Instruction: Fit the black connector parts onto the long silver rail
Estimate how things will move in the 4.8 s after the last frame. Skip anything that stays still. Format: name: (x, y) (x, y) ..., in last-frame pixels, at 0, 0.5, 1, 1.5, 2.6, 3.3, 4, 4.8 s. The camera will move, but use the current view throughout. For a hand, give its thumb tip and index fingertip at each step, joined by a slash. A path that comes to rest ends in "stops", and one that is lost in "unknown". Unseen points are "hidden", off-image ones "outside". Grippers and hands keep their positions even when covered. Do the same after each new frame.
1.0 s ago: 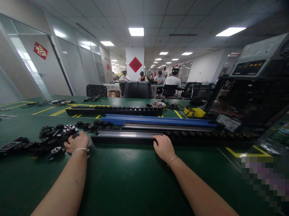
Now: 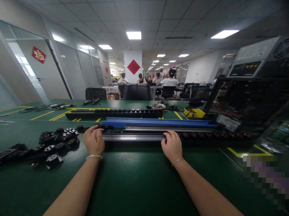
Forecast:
left hand: (97, 131)/(102, 130) (116, 135)/(116, 129) (129, 140)/(131, 132) (132, 143)/(132, 135) (134, 145)/(134, 137) stops

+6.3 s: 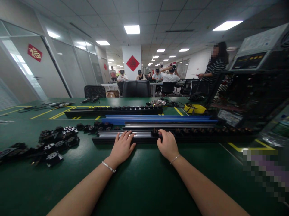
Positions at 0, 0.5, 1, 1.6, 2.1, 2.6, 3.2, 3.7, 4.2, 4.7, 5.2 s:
black socket connector module: (155, 133) (153, 133) (149, 132) (147, 132) (146, 132) (145, 132) (142, 132) (140, 132) (139, 132) (136, 131) (134, 131)
left hand: (134, 143)/(135, 135) (134, 143)/(135, 135) (134, 143)/(135, 133) (134, 143)/(135, 132) (137, 145)/(142, 133) (138, 145)/(144, 134) (140, 144)/(147, 134) (140, 144)/(144, 134) (140, 144)/(143, 133) (138, 143)/(141, 133) (137, 143)/(138, 133)
right hand: (160, 138)/(158, 132) (158, 140)/(155, 133) (156, 142)/(151, 136) (155, 144)/(149, 137) (151, 147)/(147, 138) (153, 147)/(147, 137) (150, 146)/(146, 131) (156, 143)/(152, 136) (154, 139)/(155, 139) stops

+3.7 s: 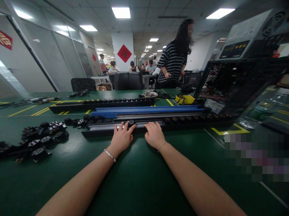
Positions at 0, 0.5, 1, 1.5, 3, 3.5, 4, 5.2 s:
black socket connector module: (132, 123) (130, 123) (128, 123) (126, 123) (119, 123) (115, 123) (114, 123) (107, 124)
left hand: (132, 134)/(136, 125) (132, 134)/(135, 124) (130, 134)/(133, 124) (128, 134)/(130, 124) (128, 131)/(124, 123) (123, 130)/(120, 123) (123, 130)/(120, 123) (115, 127)/(113, 123)

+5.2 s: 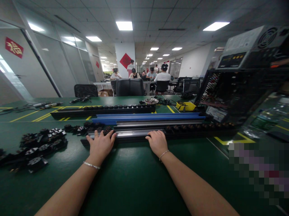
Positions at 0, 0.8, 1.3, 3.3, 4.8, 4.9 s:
black socket connector module: (107, 131) (100, 132) (94, 133) (60, 142) hidden hidden
left hand: (115, 135)/(112, 131) (107, 134)/(106, 133) (100, 133)/(100, 132) (70, 138)/(62, 139) (119, 139)/(119, 131) (120, 139)/(120, 131)
right hand: (147, 137)/(148, 137) (147, 136)/(148, 136) (147, 136)/(148, 136) (148, 137)/(148, 137) (165, 130)/(161, 125) (165, 130)/(161, 125)

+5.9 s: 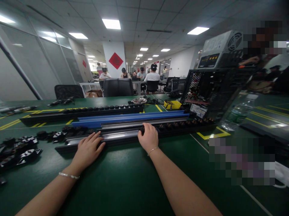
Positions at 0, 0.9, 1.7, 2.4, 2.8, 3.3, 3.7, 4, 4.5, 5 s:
black socket connector module: (142, 129) (134, 132) (125, 133) (121, 132) (117, 132) (116, 133) (113, 133) (113, 133) (110, 133) (107, 134)
left hand: (104, 144)/(103, 140) (105, 143)/(105, 135) (112, 147)/(115, 136) (113, 148)/(117, 138) (117, 146)/(122, 134) (116, 145)/(121, 134) (115, 145)/(119, 134) (116, 145)/(119, 134) (114, 144)/(116, 134) (111, 144)/(113, 134)
right hand: (141, 131)/(142, 124) (135, 135)/(135, 129) (129, 142)/(127, 135) (126, 146)/(123, 137) (129, 144)/(121, 138) (131, 140)/(129, 137) stops

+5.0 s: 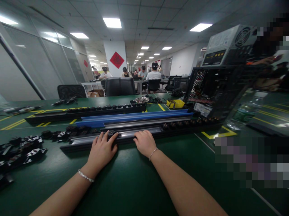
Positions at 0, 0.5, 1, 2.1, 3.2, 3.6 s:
black socket connector module: (111, 133) (108, 134) (103, 135) (98, 136) (91, 136) (89, 137)
left hand: (115, 144)/(117, 133) (114, 143)/(114, 133) (111, 142)/(110, 134) (106, 140)/(105, 132) (98, 137)/(97, 134) (96, 138)/(95, 134)

